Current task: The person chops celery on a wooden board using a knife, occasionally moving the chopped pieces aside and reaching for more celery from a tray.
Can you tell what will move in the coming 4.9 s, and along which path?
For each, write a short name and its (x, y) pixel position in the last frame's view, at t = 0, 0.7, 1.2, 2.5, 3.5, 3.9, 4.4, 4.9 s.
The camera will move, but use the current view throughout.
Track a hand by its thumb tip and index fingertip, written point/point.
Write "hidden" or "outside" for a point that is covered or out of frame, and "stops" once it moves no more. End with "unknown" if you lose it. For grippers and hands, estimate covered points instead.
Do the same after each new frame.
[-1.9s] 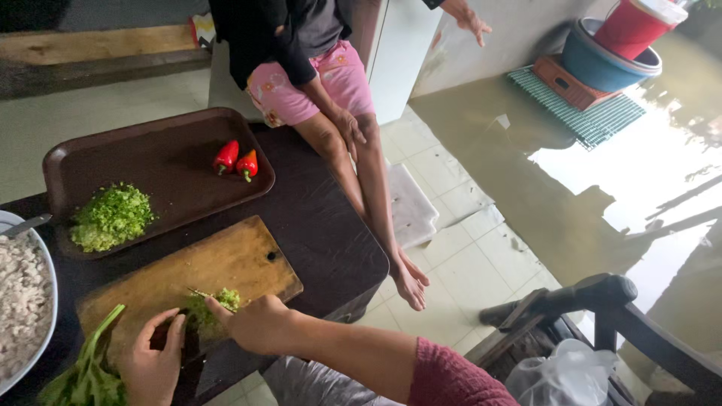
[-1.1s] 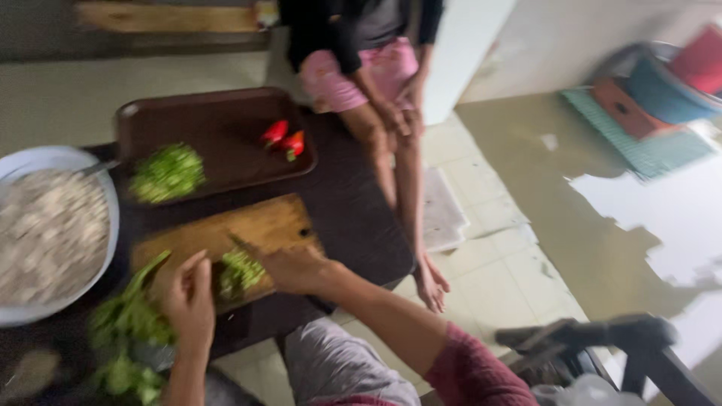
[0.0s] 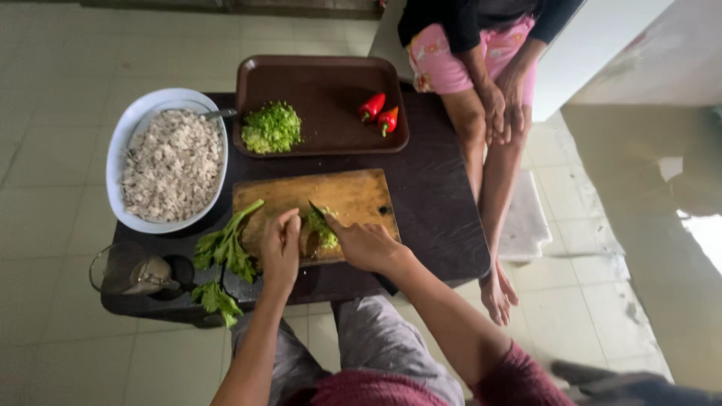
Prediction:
black-handled kitchen knife: (336, 231) (334, 239) (342, 240) (346, 254) (360, 225) (347, 236) (337, 227) (341, 236)
left hand: (296, 219)/(297, 211) (308, 202)/(299, 189) (256, 108)/(251, 58) (262, 98)/(243, 42) (327, 248)/(301, 198) (326, 252)/(301, 214) (321, 253)/(300, 231) (317, 254)/(299, 234)
right hand: (353, 244)/(330, 210) (348, 255)/(329, 215) (359, 261)/(340, 225) (351, 257)/(336, 215) (366, 232)/(347, 203) (345, 235)/(327, 206) (346, 234)/(327, 206) (320, 247)/(324, 211)

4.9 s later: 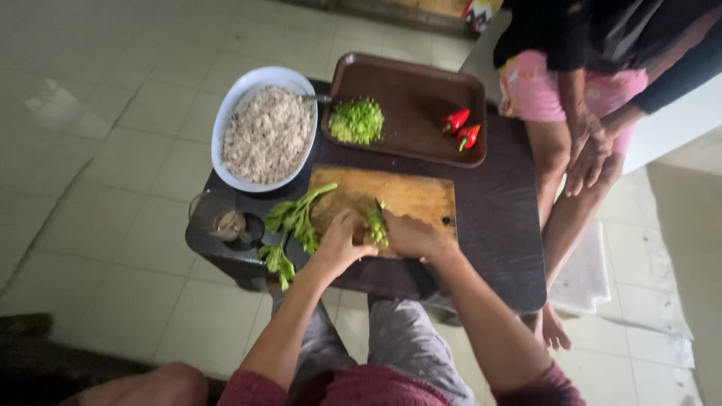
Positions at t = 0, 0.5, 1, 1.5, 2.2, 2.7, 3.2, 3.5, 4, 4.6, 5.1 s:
black-handled kitchen knife: (397, 235) (414, 233) (404, 238) (394, 234) (387, 250) (393, 249) (419, 247) (403, 248) (394, 232) (413, 253) (422, 263)
left hand: (372, 246)/(360, 224) (365, 224)/(367, 219) (354, 216)/(359, 209) (354, 218)/(357, 212) (353, 218)/(357, 212) (353, 218)/(356, 213) (355, 221)/(365, 201) (359, 223)/(366, 210) (357, 223)/(360, 215) (410, 269)/(408, 227) (394, 242)/(386, 207)
right hand: (375, 241)/(386, 207) (407, 221)/(395, 194) (401, 234)/(383, 204) (398, 229)/(390, 196) (393, 264)/(383, 221) (407, 258)/(387, 217) (426, 245)/(414, 207) (404, 248)/(387, 211) (404, 243)/(386, 212) (407, 237)/(402, 212) (411, 247)/(406, 213)

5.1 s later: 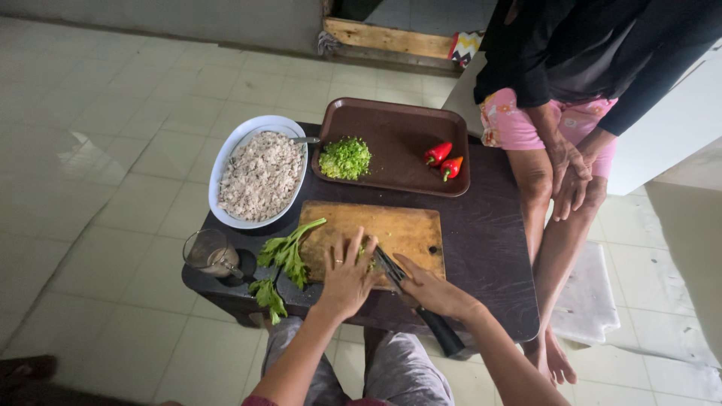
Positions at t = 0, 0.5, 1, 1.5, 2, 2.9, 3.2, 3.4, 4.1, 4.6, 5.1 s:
black-handled kitchen knife: (411, 291) (393, 262) (388, 266) (382, 281) (383, 283) (371, 259) (376, 270) (376, 273) (407, 266) (402, 273) (393, 271)
left hand: (384, 272)/(376, 238) (380, 284)/(356, 234) (369, 276)/(354, 248) (365, 277)/(354, 250) (362, 278)/(354, 250) (361, 276)/(349, 258) (359, 277)/(347, 264) (358, 276)/(346, 264) (359, 278)/(347, 259) (362, 281)/(350, 258) (365, 281)/(352, 257)
right hand: (399, 275)/(393, 243) (405, 273)/(390, 237) (395, 277)/(381, 245) (380, 290)/(380, 258) (384, 290)/(384, 251) (359, 272)/(369, 234) (375, 275)/(375, 238) (378, 285)/(370, 245) (409, 267)/(394, 231) (398, 264)/(388, 235) (390, 267)/(382, 233)

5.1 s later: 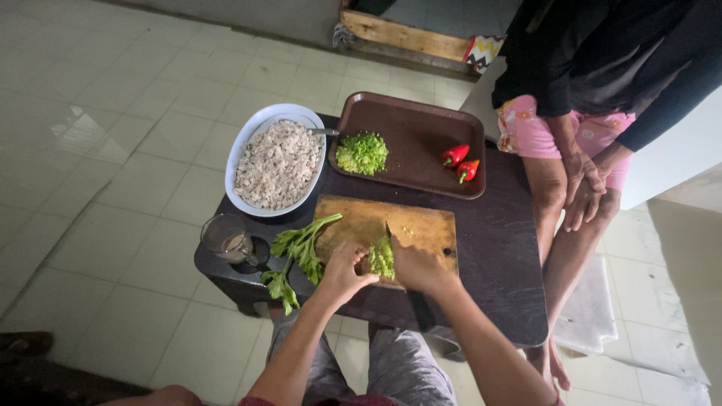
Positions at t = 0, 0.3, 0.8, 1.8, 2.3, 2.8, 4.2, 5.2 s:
black-handled kitchen knife: (404, 268) (404, 262) (406, 263) (394, 267) (403, 248) (405, 181) (418, 161) (434, 164)
pile of chopped celery: (381, 257) (381, 257) (381, 257) (377, 237) (380, 209) (382, 140) (376, 140) (375, 143)
left hand: (376, 276)/(364, 252) (376, 280)/(363, 255) (382, 279)/(367, 248) (383, 261)/(376, 234) (385, 236)/(381, 212) (390, 162)/(386, 142) (366, 156)/(376, 125) (366, 158)/(382, 134)
right hand: (401, 264)/(395, 230) (415, 275)/(405, 238) (417, 272)/(400, 237) (396, 266)/(390, 242) (402, 240)/(393, 220) (399, 164)/(394, 150) (416, 168)/(417, 150) (435, 171)/(436, 150)

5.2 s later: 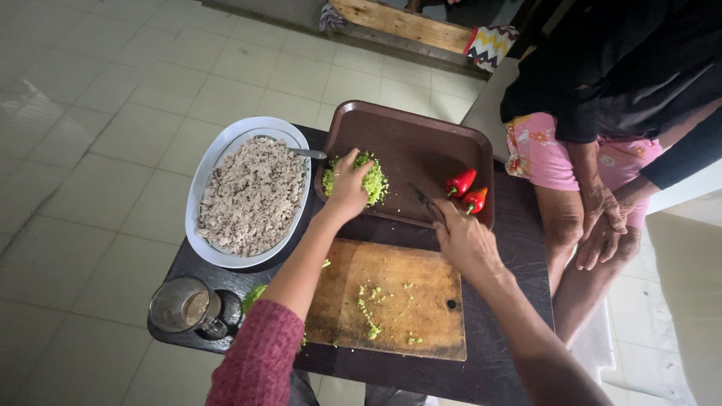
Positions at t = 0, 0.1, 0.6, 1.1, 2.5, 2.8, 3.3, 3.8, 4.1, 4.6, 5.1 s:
black-handled kitchen knife: (437, 217) (422, 213) (399, 215) (444, 288) (445, 308) (438, 318) (445, 348) (413, 368) (391, 356) (381, 351) (394, 229)
left hand: (354, 194)/(374, 165) (361, 189)/(372, 161) (360, 190)/(367, 172) (349, 279)/(356, 257) (362, 345)/(350, 309) (376, 330)/(372, 308) (369, 339)/(365, 306) (377, 351)/(370, 310) (369, 341)/(369, 316) (363, 323)/(363, 304) (369, 190)/(376, 175)
right hand: (438, 226)/(440, 200) (427, 223)/(431, 202) (404, 220)/(407, 206) (452, 308)/(445, 284) (462, 329)/(454, 307) (454, 340)/(454, 313) (457, 370)/(456, 341) (419, 390)/(422, 360) (397, 382)/(398, 345) (390, 368)/(382, 328) (393, 228)/(394, 199)

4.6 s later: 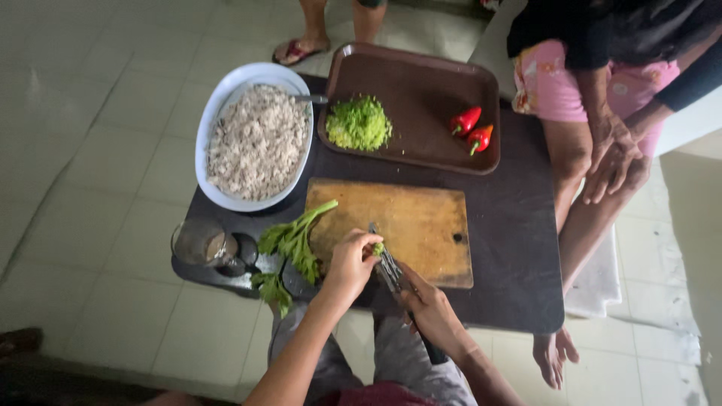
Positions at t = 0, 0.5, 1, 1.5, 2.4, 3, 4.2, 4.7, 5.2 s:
black-handled kitchen knife: (397, 284) (406, 171) (406, 150) (397, 142) (418, 210) (425, 252) (442, 252) stops
leafy celery stalk: (290, 239) (290, 239) (290, 239) (290, 239) (290, 239) (296, 261) (353, 258) (348, 264) (308, 276)
left hand: (379, 258)/(379, 241) (379, 132)/(385, 115) (356, 140)/(387, 103) (355, 121)/(364, 95) (340, 175)/(341, 170) (336, 230)/(333, 221) (384, 239)/(380, 228) (393, 246)/(392, 231) (365, 254)/(363, 233)
right hand: (406, 293)/(397, 260) (404, 165)/(404, 138) (401, 136)/(397, 119) (403, 149)/(405, 118) (419, 220)/(417, 205) (441, 282)/(430, 250) outside outside (470, 53)/(470, 33)

